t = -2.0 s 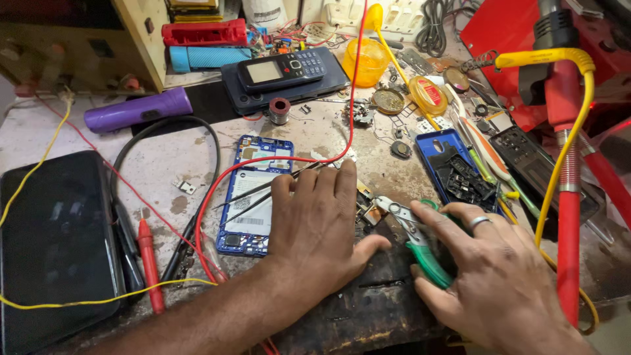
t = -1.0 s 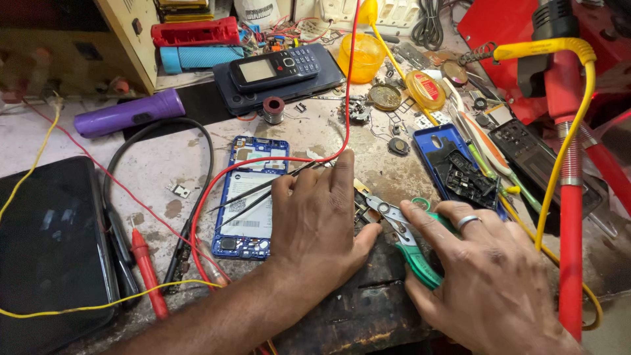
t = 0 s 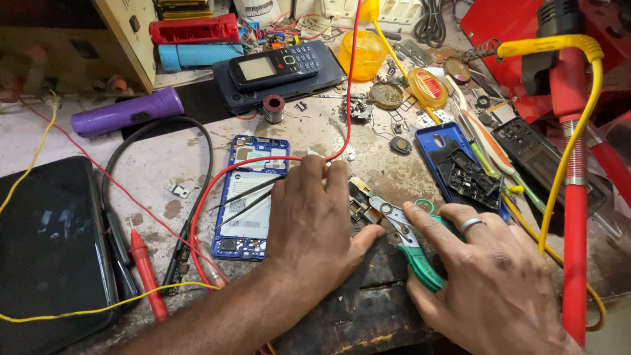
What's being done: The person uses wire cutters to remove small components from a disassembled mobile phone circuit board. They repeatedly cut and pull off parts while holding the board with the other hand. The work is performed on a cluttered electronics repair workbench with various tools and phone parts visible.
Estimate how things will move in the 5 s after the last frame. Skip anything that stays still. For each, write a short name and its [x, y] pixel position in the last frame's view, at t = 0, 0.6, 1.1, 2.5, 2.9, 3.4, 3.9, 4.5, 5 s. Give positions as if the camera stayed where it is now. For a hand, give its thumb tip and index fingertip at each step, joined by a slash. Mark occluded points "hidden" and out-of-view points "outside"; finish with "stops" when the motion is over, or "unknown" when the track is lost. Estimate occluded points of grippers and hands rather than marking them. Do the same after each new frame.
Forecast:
green-handled wire cutters: [410, 240] [416, 240] [423, 227] [437, 255] [435, 250] [433, 242] [430, 245] [426, 240] [422, 240]
phone circuit board with copper patch: [362, 202] [361, 203] [366, 205] [367, 210] [366, 209] [371, 215] [371, 220] [374, 218] [376, 218]
left hand: [377, 233]/[341, 167] [372, 234]/[344, 187] [375, 235]/[344, 191] [352, 224]/[343, 182] [366, 253]/[334, 183] [357, 272]/[332, 220] [362, 248]/[377, 173] [361, 251]/[363, 181] [360, 244]/[364, 181]
right hand: [414, 274]/[411, 205] [418, 281]/[414, 204] [425, 259]/[419, 189] [442, 296]/[438, 221] [437, 288]/[437, 216] [435, 282]/[436, 210] [434, 285]/[430, 213] [436, 282]/[418, 205] [434, 279]/[413, 203]

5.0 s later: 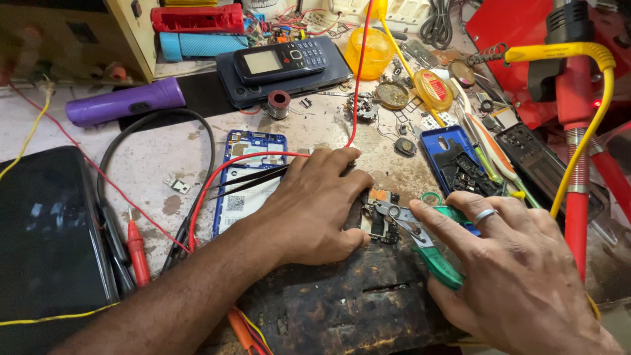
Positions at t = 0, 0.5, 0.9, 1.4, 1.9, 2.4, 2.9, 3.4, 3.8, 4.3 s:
green-handled wire cutters: [424, 240] [421, 242] [421, 241] [430, 238] [429, 242] [430, 247] [433, 246] [440, 244] [419, 258] [413, 250]
phone circuit board with copper patch: [380, 216] [379, 216] [384, 210] [385, 209] [375, 223] [375, 230] [377, 228] [370, 233] [367, 232] [376, 220]
left hand: [362, 241]/[368, 179] [361, 237]/[366, 177] [373, 235]/[365, 174] [347, 147]/[350, 81] [333, 229]/[394, 186] [335, 236]/[388, 197] [340, 247]/[398, 192] [343, 238]/[385, 175] [336, 243]/[358, 203] [349, 238]/[355, 195]
right hand: [434, 279]/[417, 202] [426, 283]/[425, 211] [420, 277]/[426, 210] [433, 273]/[429, 207] [438, 274]/[419, 211] [443, 276]/[420, 218] [446, 276]/[423, 214] [446, 272]/[433, 208] [423, 289]/[413, 219] [422, 281]/[410, 215]

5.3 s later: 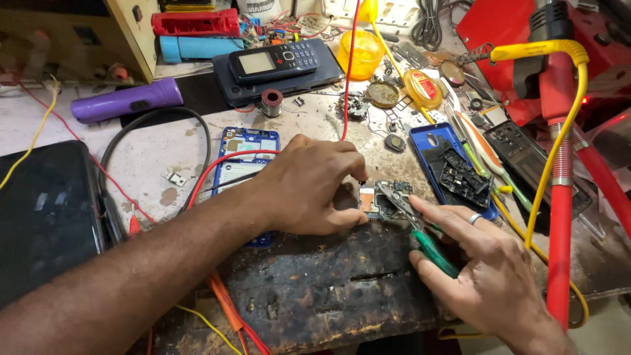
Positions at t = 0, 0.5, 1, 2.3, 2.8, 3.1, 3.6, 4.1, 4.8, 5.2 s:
green-handled wire cutters: [417, 225] [418, 221] [416, 228] [425, 277] [418, 256] [416, 253] [421, 246] [429, 243] [424, 229] [424, 231]
phone circuit board with copper patch: [385, 200] [387, 196] [374, 201] [373, 206] [362, 208] [363, 208] [368, 207] [378, 197] [387, 165] [391, 165]
left hand: [357, 223]/[357, 181] [364, 220]/[361, 177] [344, 170]/[356, 166] [374, 243]/[362, 176] [344, 234]/[371, 140] [354, 237]/[375, 134] [361, 249]/[373, 143] [396, 234]/[361, 128] [416, 193]/[392, 141] [411, 197]/[392, 141]
right hand: [417, 257]/[416, 198] [416, 254]/[416, 192] [415, 261]/[410, 197] [418, 313]/[437, 242] [411, 290]/[425, 221] [412, 286]/[423, 219] [417, 274]/[426, 216] [422, 273]/[436, 212] [401, 256]/[437, 201] [404, 258]/[442, 201]

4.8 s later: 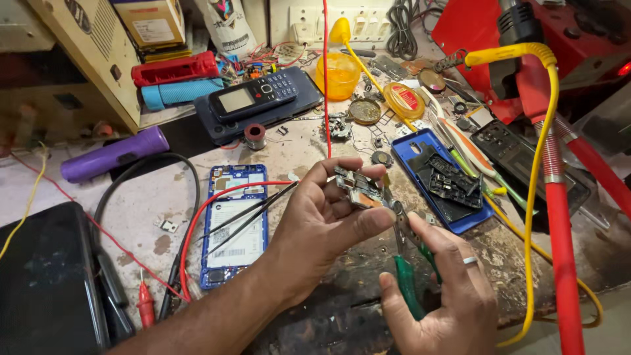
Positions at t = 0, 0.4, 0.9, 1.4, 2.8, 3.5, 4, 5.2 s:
green-handled wire cutters: [407, 248] [408, 250] [413, 254] [419, 268] [427, 271] [418, 259] [403, 251] [382, 264]
phone circuit board with copper patch: [359, 189] [362, 190] [367, 191] [371, 193] [370, 206] [356, 175] [360, 185] [324, 196]
left hand: [387, 217]/[364, 163] [381, 222]/[363, 164] [377, 220]/[372, 165] [376, 228]/[377, 171] [368, 236]/[389, 181] [360, 184]/[362, 151] [355, 186]/[361, 152] [255, 143]/[344, 170]
right hand: [388, 277]/[417, 218] [392, 279]/[420, 217] [398, 279]/[422, 221] [411, 300]/[420, 234] [474, 316]/[418, 253] [404, 298]/[426, 218] [395, 288]/[411, 213] [373, 294]/[383, 229]

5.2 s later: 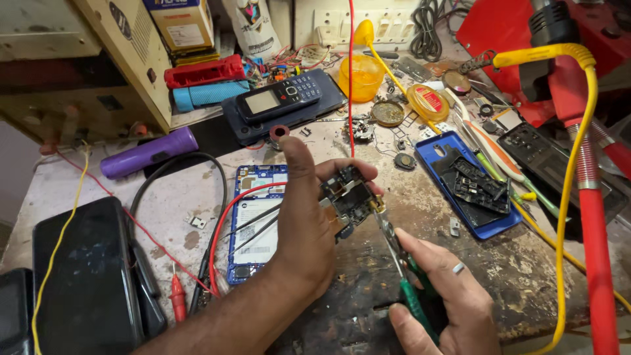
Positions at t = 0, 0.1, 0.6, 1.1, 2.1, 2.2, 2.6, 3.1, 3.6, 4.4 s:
green-handled wire cutters: [405, 270] [407, 271] [414, 269] [426, 250] [438, 253] [441, 256] [444, 248] [445, 244] [452, 238] [441, 265]
phone circuit board with copper patch: [348, 200] [348, 201] [351, 203] [378, 207] [385, 182] [386, 183] [387, 183] [392, 177] [394, 176] [374, 163]
left hand: [283, 148]/[368, 175] [284, 145]/[369, 174] [289, 142]/[373, 175] [392, 203]/[343, 108] [395, 214]/[372, 154] [396, 214]/[375, 155] [392, 215]/[376, 156] [407, 241]/[364, 129] [405, 224]/[372, 158] [392, 199]/[350, 126]
right hand: [397, 300]/[406, 234] [399, 303]/[405, 236] [412, 308]/[408, 235] [425, 295]/[432, 229] [427, 288]/[441, 222] [434, 293]/[441, 224] [457, 289]/[450, 225] [459, 282]/[447, 225] [500, 267]/[439, 222] [435, 307]/[442, 231]

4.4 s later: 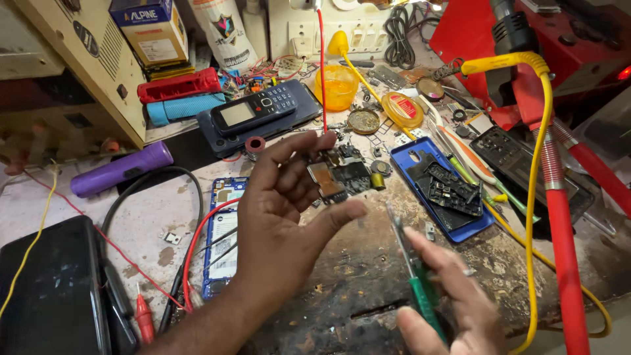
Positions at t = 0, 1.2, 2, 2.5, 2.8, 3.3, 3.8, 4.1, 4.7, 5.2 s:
green-handled wire cutters: [414, 270] [399, 258] [411, 276] [403, 277] [395, 276] [396, 268] [391, 265] [394, 266] [403, 271] [413, 274]
phone circuit board with copper patch: [341, 174] [349, 189] [353, 197] [346, 186] [334, 173] [342, 185] [349, 182] [344, 182] [341, 179] [350, 184]
left hand: [359, 208]/[317, 138] [372, 218]/[336, 156] [365, 232]/[348, 162] [369, 220]/[343, 151] [350, 199]/[319, 142] [368, 220]/[332, 151] [377, 223]/[336, 136] [372, 215]/[343, 143] [363, 209]/[343, 142] [365, 214]/[355, 147]
right hand: [408, 313]/[415, 237] [385, 286]/[412, 222] [432, 316]/[418, 255] [408, 318]/[402, 247] [386, 309]/[405, 239] [383, 293]/[404, 230] [381, 295]/[400, 228] [383, 294]/[404, 228] [398, 303]/[407, 238] [417, 317]/[410, 246]

